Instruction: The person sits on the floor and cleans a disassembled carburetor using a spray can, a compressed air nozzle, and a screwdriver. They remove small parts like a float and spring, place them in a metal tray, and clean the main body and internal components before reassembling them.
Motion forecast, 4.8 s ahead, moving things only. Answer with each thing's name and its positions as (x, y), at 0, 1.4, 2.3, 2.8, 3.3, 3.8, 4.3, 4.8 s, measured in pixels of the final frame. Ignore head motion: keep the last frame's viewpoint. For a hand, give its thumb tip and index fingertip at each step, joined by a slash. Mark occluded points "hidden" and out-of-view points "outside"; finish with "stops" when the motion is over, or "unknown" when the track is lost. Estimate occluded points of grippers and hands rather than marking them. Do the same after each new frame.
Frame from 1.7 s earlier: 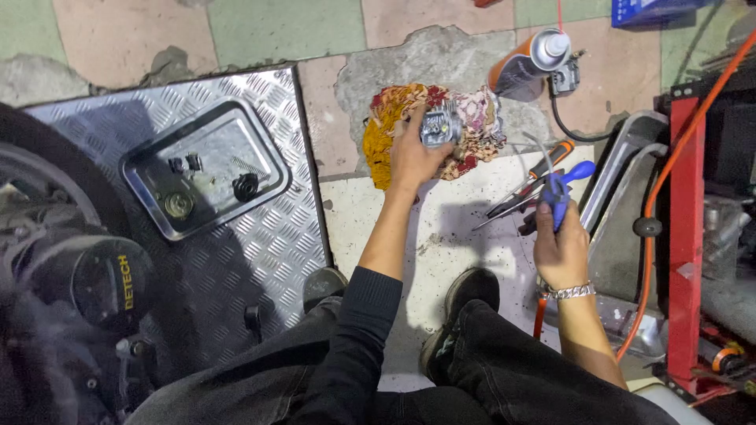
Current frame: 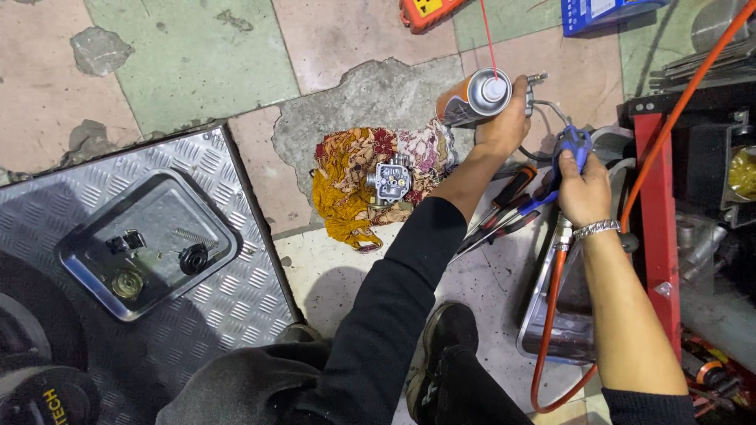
carburetor float bowl with black hose: (528, 97) (517, 165) (511, 189) (505, 191) (506, 185) (494, 177) (499, 181) (500, 184)
blue air blow gun: (572, 149) (596, 245) (547, 260) (539, 249) (540, 243) (552, 258) (557, 254) (551, 254)
left hand: (519, 86)/(524, 87) (521, 185)/(515, 133) (515, 199)/(510, 153) (506, 200)/(511, 158) (503, 196)/(510, 154) (499, 193)/(493, 145) (502, 194)/(496, 146) (501, 194)/(504, 152)
right hand: (568, 156)/(566, 160) (590, 255)/(585, 251) (535, 267)/(530, 266) (529, 257)/(528, 264) (531, 246)/(532, 260) (544, 264)/(541, 278) (550, 262)/(545, 274) (535, 259)/(531, 268)

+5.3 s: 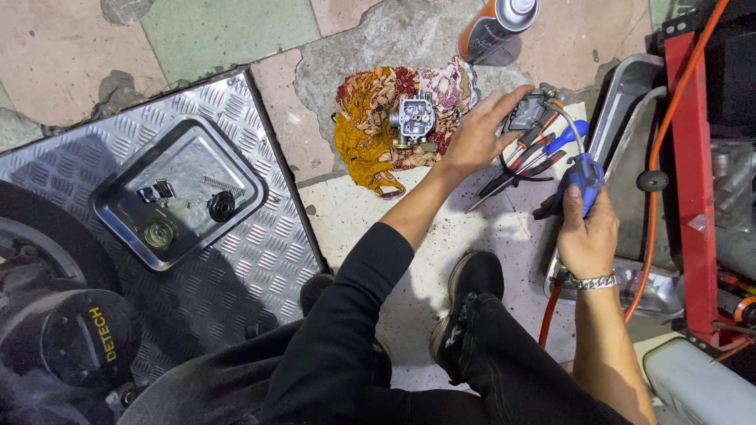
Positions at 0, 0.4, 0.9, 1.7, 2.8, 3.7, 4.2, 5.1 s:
carburetor float bowl with black hose: (529, 112) (518, 110) (526, 113) (523, 112) (521, 103) (515, 117) (512, 114) (486, 110)
blue air blow gun: (582, 179) (586, 181) (579, 178) (576, 177) (572, 191) (565, 185) (555, 202) (514, 198)
left hand: (519, 133)/(529, 87) (511, 135)/(518, 82) (518, 134)/(525, 82) (518, 135)/(519, 83) (523, 129)/(514, 75) (513, 136)/(513, 88) (507, 136)/(507, 88) (481, 161)/(490, 84)
right hand: (570, 188)/(571, 197) (576, 191)/(574, 186) (568, 190)/(568, 185) (567, 187)/(568, 181) (561, 196)/(561, 191) (547, 192)/(549, 191) (549, 209)/(546, 210) (503, 215)/(523, 205)

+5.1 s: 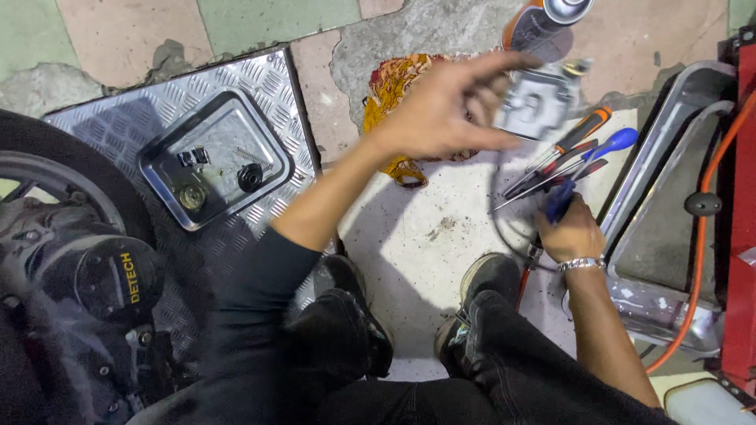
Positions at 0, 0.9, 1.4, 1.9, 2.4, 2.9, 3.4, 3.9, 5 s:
carburetor float bowl with black hose: (534, 104) (388, 110) stops
blue air blow gun: (556, 201) (536, 192) (529, 198) stops
small steel parts tray: (215, 158) (215, 158) (215, 158) (205, 164) (276, 131) (316, 108) (297, 113) stops
black carburetor float: (193, 157) (193, 157) (193, 157) (193, 157) (193, 157) (193, 157) (193, 157) (193, 157) (331, 127)
left hand: (513, 144)/(530, 65) (389, 139)/(361, 96) (285, 181)/(283, 183) (235, 206)/(227, 194) (308, 177)/(305, 164) (351, 159)/(350, 149) (330, 170)/(327, 158) (273, 131)/(266, 122) (302, 128)/(305, 128)
right hand: (540, 214)/(563, 207) (482, 209)/(496, 183) (422, 159)/(430, 132) (397, 179)/(396, 169) (434, 187)/(432, 180) (477, 192)/(479, 182) (448, 154)/(457, 127) (462, 172)/(468, 156) (437, 171)/(442, 148)

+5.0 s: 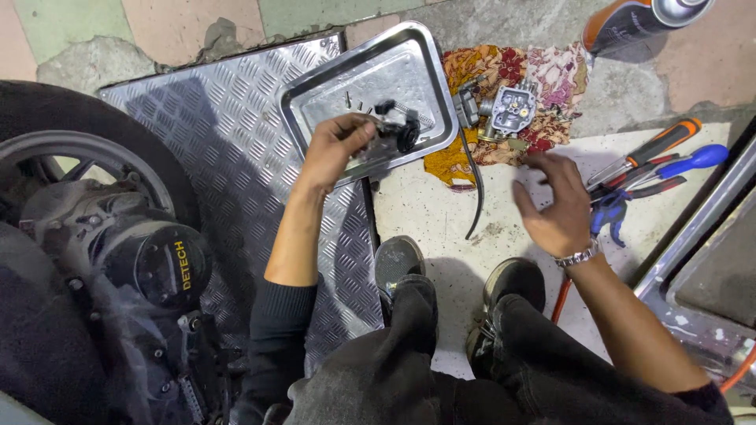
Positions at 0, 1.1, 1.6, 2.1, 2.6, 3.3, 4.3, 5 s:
blue air blow gun: (607, 215) (602, 209) (601, 255) (579, 260) (569, 254) (596, 240) (573, 254) (585, 252)
black carburetor float: (387, 118) (447, 139) (516, 140) (581, 133) (569, 129) (553, 127) (541, 139) (540, 148)
left hand: (376, 128)/(378, 127) (436, 142)/(433, 140) (500, 134)/(502, 129) (554, 125)/(564, 123) (551, 129)/(557, 125) (528, 140)/(533, 133) (527, 139)/(525, 135) (518, 137)/(518, 135)
right hand: (517, 180)/(526, 156) (571, 232)/(632, 214) (578, 257)/(584, 242) (569, 269)/(576, 244) (559, 264)/(572, 237) (585, 249)/(584, 229) (562, 267)/(575, 238) (572, 261)/(582, 234)

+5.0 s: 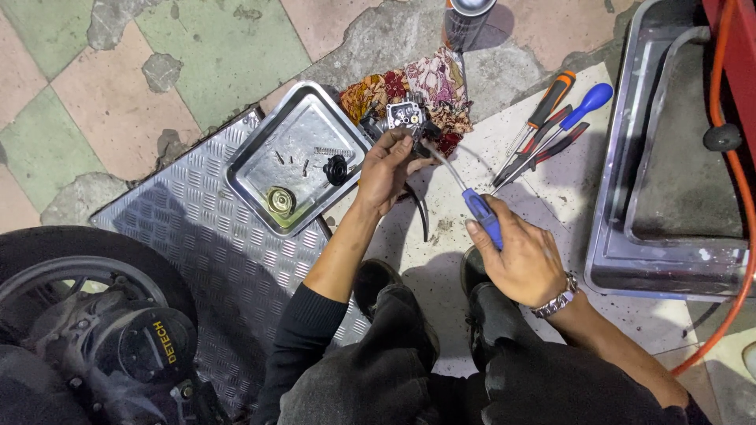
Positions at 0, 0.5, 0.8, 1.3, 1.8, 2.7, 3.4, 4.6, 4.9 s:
blue air blow gun: (481, 215) (479, 215) (483, 217) (473, 224) (518, 164) (524, 148) stops
black carburetor float: (422, 139) (421, 144) (422, 144) (416, 138) (401, 142) (414, 190) (431, 210) (425, 192) (424, 195)
left hand: (406, 137)/(409, 135) (409, 142)/(412, 139) (405, 141)/(411, 138) (397, 137)/(402, 136) (383, 142)/(388, 139) (409, 194)/(410, 189) (412, 202)/(412, 194) (415, 197)/(416, 180) (415, 199)/(412, 186)
right hand: (471, 226)/(482, 200) (476, 222)/(481, 201) (477, 229)/(481, 209) (469, 236)/(475, 211) (500, 175)/(531, 152) (417, 212)/(417, 173) (441, 224)/(437, 183) (420, 204)/(427, 168) (418, 208)/(426, 171)

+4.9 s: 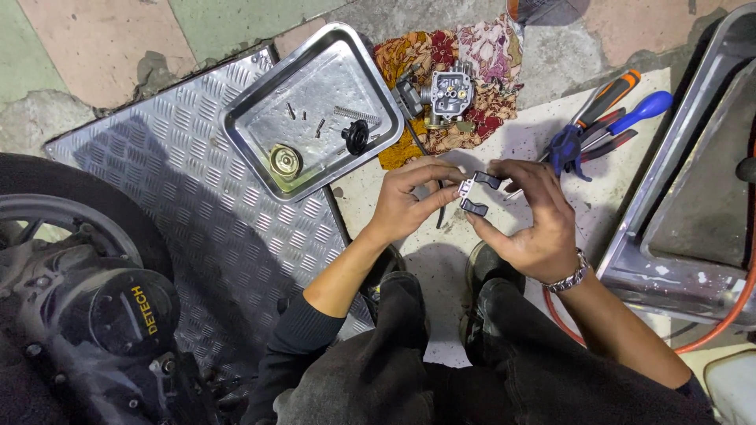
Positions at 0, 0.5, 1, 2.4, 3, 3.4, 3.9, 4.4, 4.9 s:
silver carburetor body: (450, 93) (450, 93) (450, 93) (450, 93) (452, 92) (449, 93) (510, 164) (534, 208) (530, 213)
black carburetor float: (477, 192) (474, 195) (475, 193) (440, 137) (431, 116) (423, 121) (473, 166) (528, 212) (521, 215)
left hand: (461, 194)/(461, 179) (456, 192)/(459, 182) (451, 192)/(454, 182) (467, 159)/(433, 119) (434, 144)/(421, 90) (434, 153)/(416, 92) (476, 205)/(467, 143) (530, 246)/(533, 187) (522, 249)/(522, 196)
right hand: (469, 206)/(493, 168) (468, 210)/(492, 171) (467, 210)/(492, 170) (441, 171)/(456, 142) (451, 128)/(472, 57) (435, 133)/(451, 55) (473, 205)/(503, 102) (488, 254)/(522, 136) (485, 257)/(516, 141)

